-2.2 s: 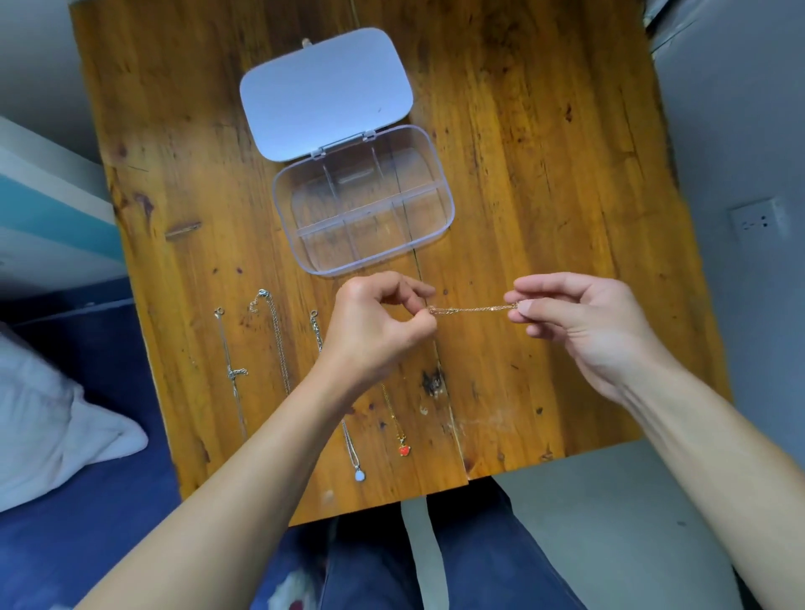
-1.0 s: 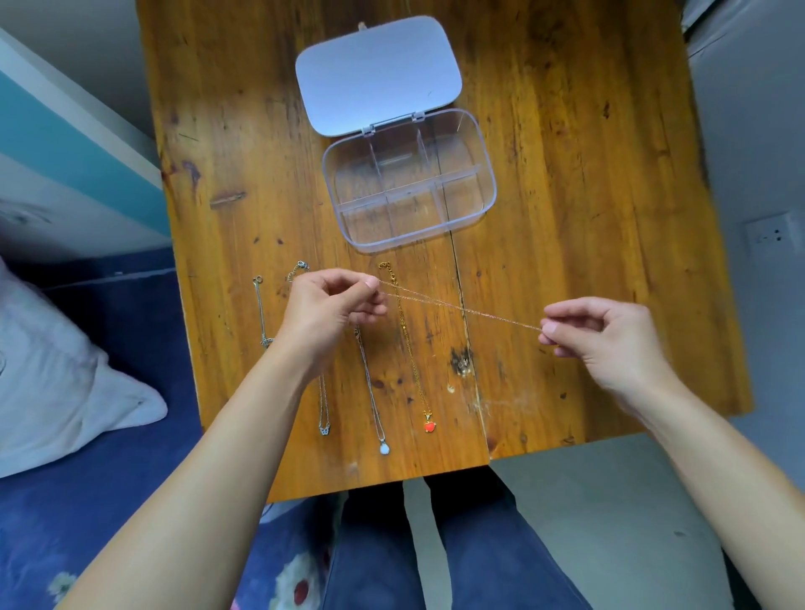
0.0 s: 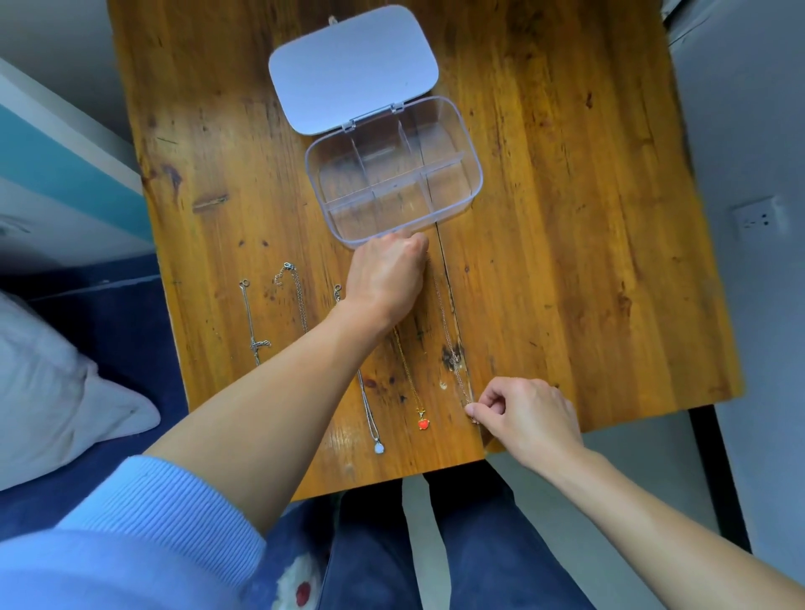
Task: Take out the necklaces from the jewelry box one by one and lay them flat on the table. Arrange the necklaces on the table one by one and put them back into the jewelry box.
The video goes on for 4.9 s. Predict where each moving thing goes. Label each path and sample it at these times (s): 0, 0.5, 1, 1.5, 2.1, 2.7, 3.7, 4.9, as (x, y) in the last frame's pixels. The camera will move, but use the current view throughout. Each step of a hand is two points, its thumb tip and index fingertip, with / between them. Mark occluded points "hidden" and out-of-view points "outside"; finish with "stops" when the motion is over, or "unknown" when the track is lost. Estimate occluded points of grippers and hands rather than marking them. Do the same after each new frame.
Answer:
thin rose-gold necklace: (450, 335) (413, 327) (413, 327) (413, 327) (413, 327) (413, 327) (413, 327) (440, 337)
gold necklace with red pendant: (404, 357) (404, 357) (371, 342) (358, 200) (325, 154) (340, 181) stops
silver necklace with white oval pendant: (365, 395) (365, 395) (365, 395) (365, 395) (365, 395) (352, 370) (329, 187) (355, 233)
left hand: (416, 249)/(417, 252) (304, 232)/(298, 249) (332, 204)/(321, 220) (335, 267)/(322, 292) (354, 356)/(342, 354) (346, 353)/(337, 357) (315, 155)/(317, 152) (335, 214)/(324, 225)
right hand: (463, 401)/(484, 411) (389, 344)/(405, 339) (399, 342)/(403, 355) (390, 171)/(384, 158) (330, 96)/(319, 90) (369, 142)/(358, 140) (481, 150)/(469, 165) (439, 331)/(452, 339)

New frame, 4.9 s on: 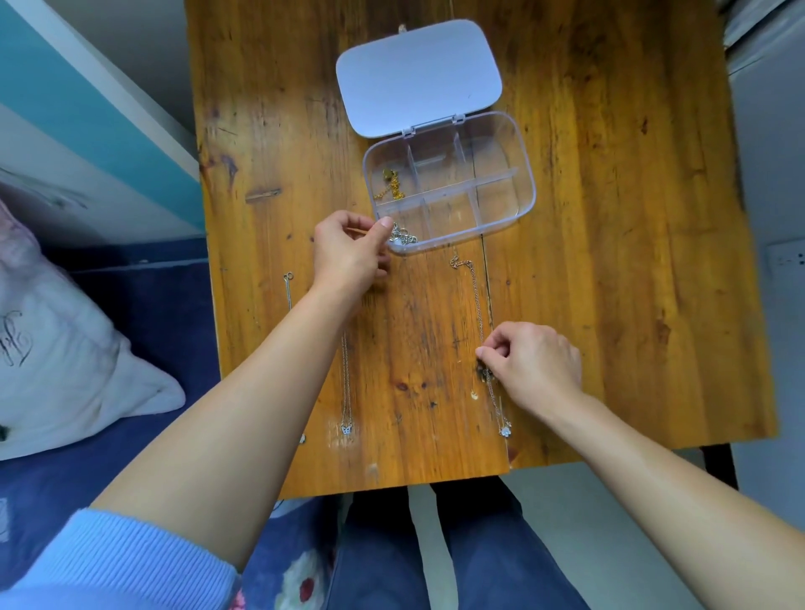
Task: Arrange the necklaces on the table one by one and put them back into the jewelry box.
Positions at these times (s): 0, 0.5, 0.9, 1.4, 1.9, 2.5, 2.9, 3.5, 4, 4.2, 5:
thin rose-gold necklace: (483, 347) (480, 300) (509, 203) (460, 139) (449, 170) (446, 163) (443, 170) stops
silver necklace with round pendant: (288, 292) (288, 292) (288, 292) (288, 292) (288, 292) (288, 292) (288, 292) (289, 354) (312, 286) (367, 234) (461, 222)
left hand: (387, 216)/(375, 226) (387, 215)/(375, 229) (387, 214)/(377, 229) (387, 215)/(376, 232) (386, 216)/(377, 232) (387, 215)/(377, 232) (375, 213)/(362, 235) (312, 349)/(297, 361) (320, 290)/(316, 303) (365, 213)/(364, 218) (454, 209)/(455, 213)
right hand: (476, 341)/(488, 350) (490, 301)/(494, 316) (521, 122)/(522, 133) (476, 86)/(451, 70) (460, 122)/(449, 118) (452, 127)/(447, 129) (444, 185)/(435, 184) (432, 337)/(435, 302) (432, 337)/(434, 300) (431, 337)/(434, 302) (493, 306)/(490, 283)

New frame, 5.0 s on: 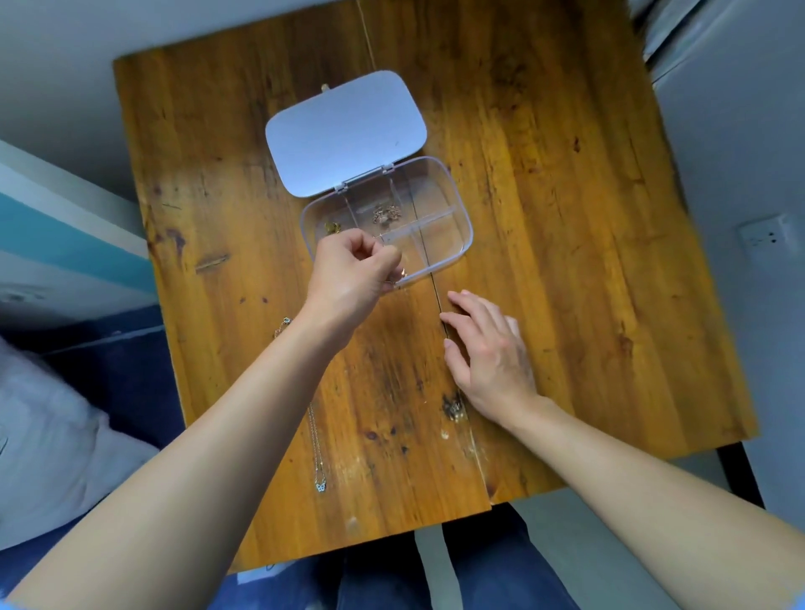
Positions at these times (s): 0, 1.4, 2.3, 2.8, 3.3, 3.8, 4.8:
fine silver necklace with small crystal pendant: (312, 421) (312, 421) (299, 411) (385, 381) (676, 261) (674, 262) (655, 336)
left hand: (389, 261)/(391, 265) (312, 298)/(305, 309) (279, 325)/(277, 338) (320, 321)/(313, 318) (597, 172)/(626, 165) (631, 183)/(630, 184) (299, 185)/(301, 193)
right hand: (451, 342)/(446, 320) (430, 359)/(428, 334) (349, 473)/(354, 485) (464, 412)/(468, 408) (661, 339)/(669, 339) (659, 345)/(671, 349) (420, 118)/(424, 135)

